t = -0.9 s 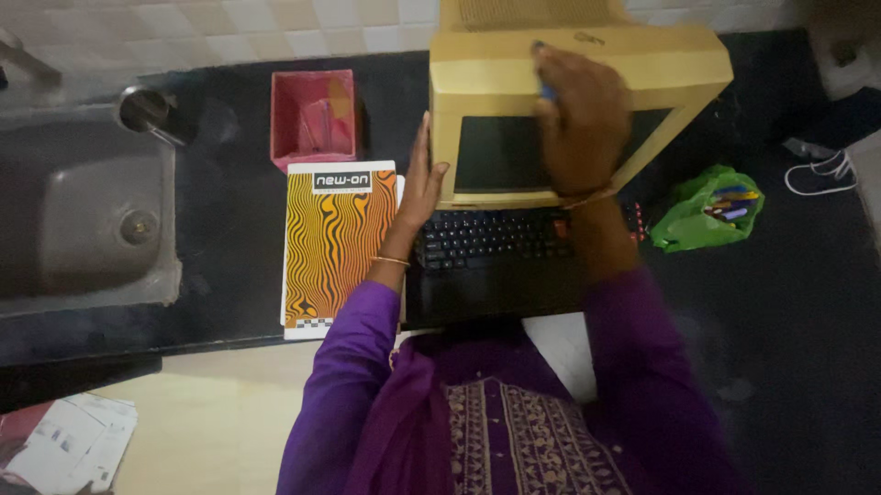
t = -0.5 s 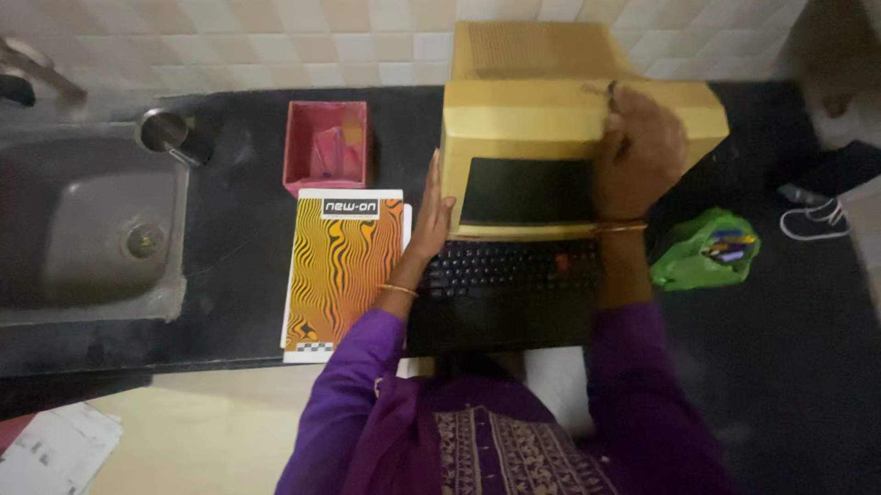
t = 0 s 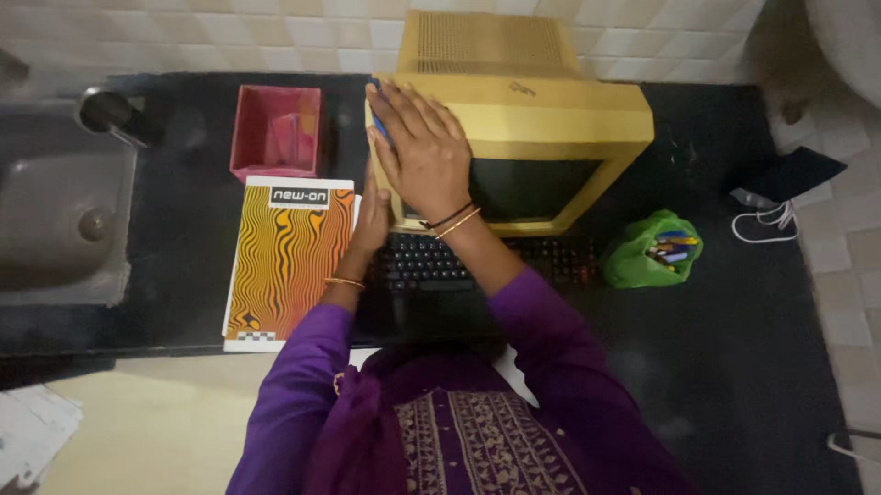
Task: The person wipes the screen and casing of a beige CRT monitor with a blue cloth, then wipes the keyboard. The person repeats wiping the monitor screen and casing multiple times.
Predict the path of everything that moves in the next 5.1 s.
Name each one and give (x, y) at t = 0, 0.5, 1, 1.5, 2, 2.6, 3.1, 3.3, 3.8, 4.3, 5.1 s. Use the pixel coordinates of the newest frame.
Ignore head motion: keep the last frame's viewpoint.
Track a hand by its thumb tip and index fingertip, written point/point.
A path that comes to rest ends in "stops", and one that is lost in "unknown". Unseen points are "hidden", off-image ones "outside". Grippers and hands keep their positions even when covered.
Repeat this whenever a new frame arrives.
blue cloth: (380, 121) (609, 116) (468, 158) (468, 157) (468, 155) (454, 136) (438, 148) (431, 153) (590, 135) (399, 146) (595, 116)
left hand: (383, 191)/(375, 149) (387, 193)/(378, 154) (382, 196)/(373, 156) (382, 199)/(373, 159) (381, 197)/(371, 155) outside/(502, 480) outside outside outside (509, 439)/(527, 432) (446, 353)/(444, 366)
right hand: (377, 132)/(373, 89) (605, 140)/(614, 113) (456, 174)/(464, 131) (553, 141)/(556, 113) (454, 166)/(467, 121) (441, 146)/(452, 110) (548, 118)/(544, 91) (426, 163)/(434, 127) (590, 154)/(588, 125) (383, 154)/(387, 115) (605, 135)/(599, 108)

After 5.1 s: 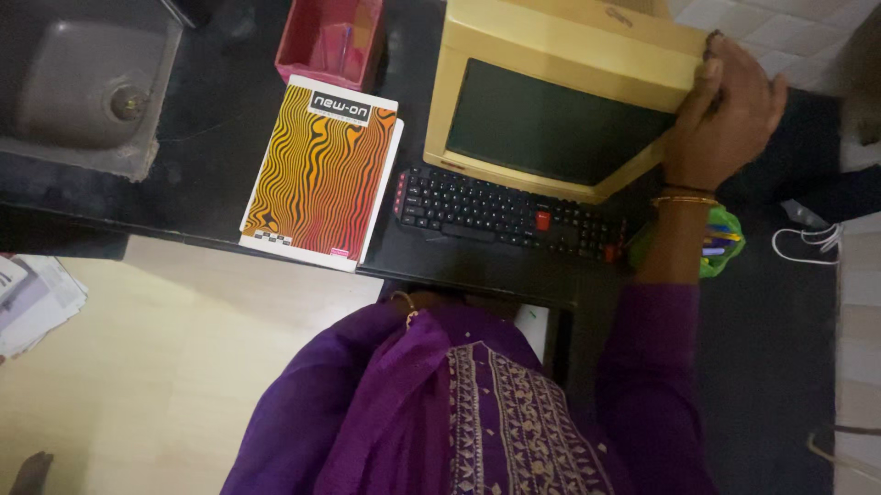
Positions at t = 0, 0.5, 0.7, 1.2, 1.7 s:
blue cloth: (712, 48) (512, 35) (527, 47) (505, 49) (485, 50)
left hand: (457, 302)/(450, 316) (449, 296)/(441, 312) (446, 295)/(438, 311) (406, 261)/(419, 266) (464, 64)/(450, 2)
right hand: (720, 70)/(716, 43) (500, 44)/outside (515, 56)/(526, 9) (671, 81)/(683, 53) (474, 65)/(488, 13)

